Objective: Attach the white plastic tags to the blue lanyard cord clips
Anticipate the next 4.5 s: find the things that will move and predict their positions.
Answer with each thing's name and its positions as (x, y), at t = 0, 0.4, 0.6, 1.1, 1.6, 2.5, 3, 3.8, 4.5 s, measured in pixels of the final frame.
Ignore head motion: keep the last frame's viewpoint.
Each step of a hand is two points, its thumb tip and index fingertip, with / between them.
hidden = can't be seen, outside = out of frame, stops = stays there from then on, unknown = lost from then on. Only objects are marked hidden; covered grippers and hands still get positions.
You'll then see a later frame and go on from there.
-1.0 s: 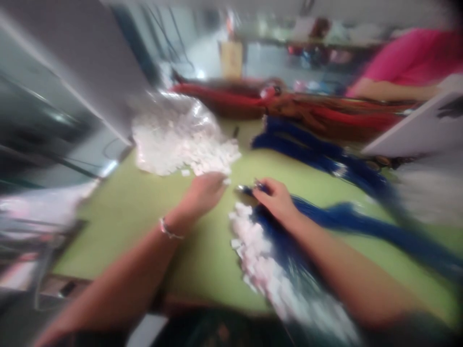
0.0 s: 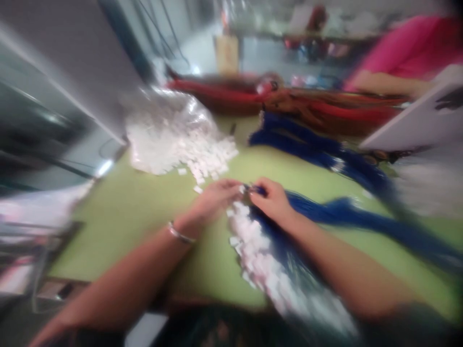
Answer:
white plastic tag: (242, 189) (242, 191) (245, 189) (246, 209) hidden hidden hidden hidden hidden
white plastic tag: (198, 189) (198, 189) (198, 189) (198, 189) (212, 189) (242, 189) (244, 193) hidden hidden
left hand: (243, 189)/(243, 186) (241, 188)/(241, 190) (244, 193)/(243, 192) (252, 201)/(252, 203) (205, 190)/(195, 193) (242, 187)/(243, 193) (245, 190)/(243, 194) (239, 190)/(239, 194) (236, 184)/(239, 185)
right hand: (252, 194)/(257, 196) (252, 196)/(256, 198) (252, 197)/(254, 198) (252, 189)/(256, 193) (250, 187)/(255, 193) (251, 193)/(254, 197) (250, 196)/(253, 199) (250, 186)/(251, 183) (252, 191)/(253, 195)

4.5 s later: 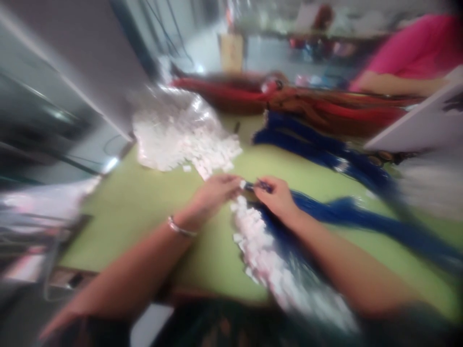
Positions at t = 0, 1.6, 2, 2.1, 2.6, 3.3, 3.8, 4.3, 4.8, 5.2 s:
white plastic tag: hidden (206, 173) (224, 171) (235, 183) (244, 190) (246, 190) hidden hidden hidden hidden
white plastic tag: hidden hidden hidden hidden hidden hidden (229, 167) (229, 167) (245, 183) (247, 189)
left hand: (241, 181)/(243, 183) (215, 177)/(214, 175) (223, 179)/(224, 179) (234, 180)/(234, 183) (245, 184)/(243, 192) (249, 183)/(244, 190) (232, 175)/(231, 175) (223, 174)/(230, 165) (244, 182)/(242, 186) (248, 187)/(244, 188)
right hand: (256, 189)/(257, 192) (254, 185)/(256, 187) (252, 188)/(254, 194) (253, 189)/(253, 194) (255, 197)/(252, 200) (252, 199)/(253, 201) (255, 180)/(254, 181) (252, 187)/(254, 191) (254, 191)/(254, 194) (253, 194)/(255, 197)

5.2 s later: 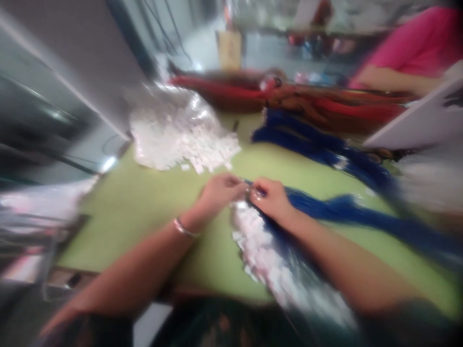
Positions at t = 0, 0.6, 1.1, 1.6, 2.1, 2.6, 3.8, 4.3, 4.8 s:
white plastic tag: hidden hidden (214, 168) (237, 178) (245, 182) (245, 184) (246, 187) (246, 185) (256, 214)
left hand: (246, 185)/(242, 187) (250, 190)/(248, 193) (217, 170)/(215, 167) (235, 179)/(234, 172) (247, 188)/(247, 182) (244, 185)/(243, 183) (245, 188)/(245, 185) (245, 188)/(244, 186) (257, 210)/(258, 213)
right hand: (252, 193)/(253, 196) (254, 186)/(256, 190) (258, 179)/(251, 177) (255, 185)/(256, 188) (256, 187)/(258, 190) (255, 189)/(257, 193) (253, 194)/(253, 195) (253, 192)/(254, 195) (256, 176)/(258, 184)

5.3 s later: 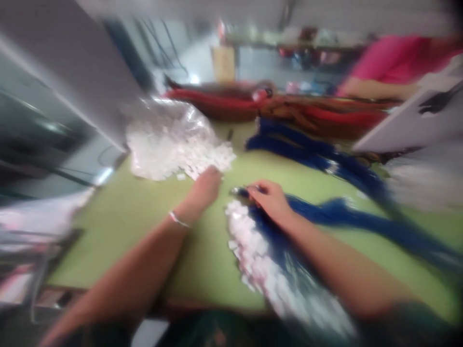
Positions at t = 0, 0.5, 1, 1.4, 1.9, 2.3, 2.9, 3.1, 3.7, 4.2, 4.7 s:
white plastic tag: (222, 177) (219, 180) (220, 178) (238, 189) (240, 194) (241, 195) hidden hidden hidden hidden hidden
left hand: (218, 181)/(222, 181) (215, 183)/(222, 175) (223, 183)/(225, 178) (238, 193)/(238, 187) (241, 197)/(244, 193) (242, 197)/(243, 193) (216, 176)/(219, 175) (215, 179)/(218, 178) (236, 188)/(240, 185) (241, 190)/(241, 195) (243, 192)/(241, 194)
right hand: (247, 189)/(248, 193) (244, 191)/(244, 195) (245, 192)/(247, 198) (248, 196)/(248, 202) (249, 199)/(248, 203) (249, 200)/(250, 204) (248, 190)/(245, 190) (248, 193)/(248, 192) (250, 196)/(252, 200) stops

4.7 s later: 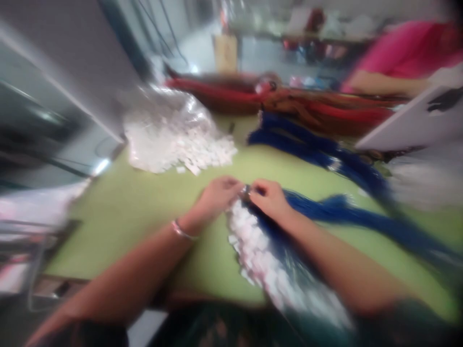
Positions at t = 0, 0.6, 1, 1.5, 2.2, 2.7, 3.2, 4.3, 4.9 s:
white plastic tag: (244, 190) (242, 204) hidden hidden hidden hidden hidden hidden hidden
white plastic tag: hidden hidden (199, 169) (233, 184) (243, 188) (244, 189) (243, 187) hidden hidden
left hand: (245, 186)/(242, 188) (238, 194)/(240, 199) (201, 171)/(202, 170) (232, 179)/(231, 179) (244, 182)/(241, 190) (244, 189)/(245, 189) (245, 189)/(244, 187) (207, 172)/(207, 169) (241, 183)/(238, 184)
right hand: (250, 193)/(252, 197) (255, 182)/(255, 182) (252, 186)/(254, 189) (250, 186)/(253, 190) (251, 194)/(251, 196) (251, 194)/(251, 196) (250, 189)/(251, 194) (250, 184)/(251, 189) (249, 187)/(252, 195)

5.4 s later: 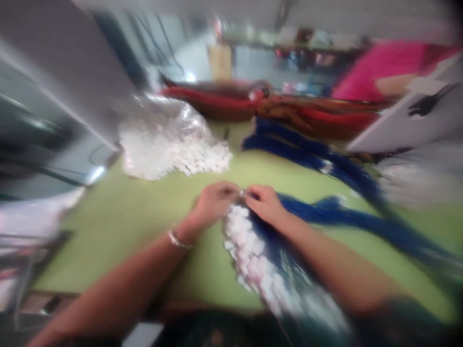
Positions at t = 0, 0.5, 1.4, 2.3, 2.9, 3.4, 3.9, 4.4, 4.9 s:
white plastic tag: hidden hidden (188, 167) (237, 191) (242, 191) (242, 194) hidden hidden hidden
white plastic tag: hidden hidden hidden hidden hidden hidden (198, 172) (214, 180) (232, 188)
left hand: (240, 195)/(239, 193) (244, 201)/(244, 200) (196, 172)/(195, 170) (238, 195)/(236, 191) (240, 195)/(239, 193) (242, 197)/(241, 196) (205, 172)/(204, 169) (205, 173)/(210, 172) (236, 192)/(235, 184)
right hand: (245, 196)/(247, 202) (246, 192)/(251, 199) (246, 190)/(250, 194) (246, 194)/(253, 200) (245, 195)/(250, 200) (246, 196)/(249, 201) (254, 182)/(252, 188) (245, 189)/(243, 187) (246, 191)/(248, 198)

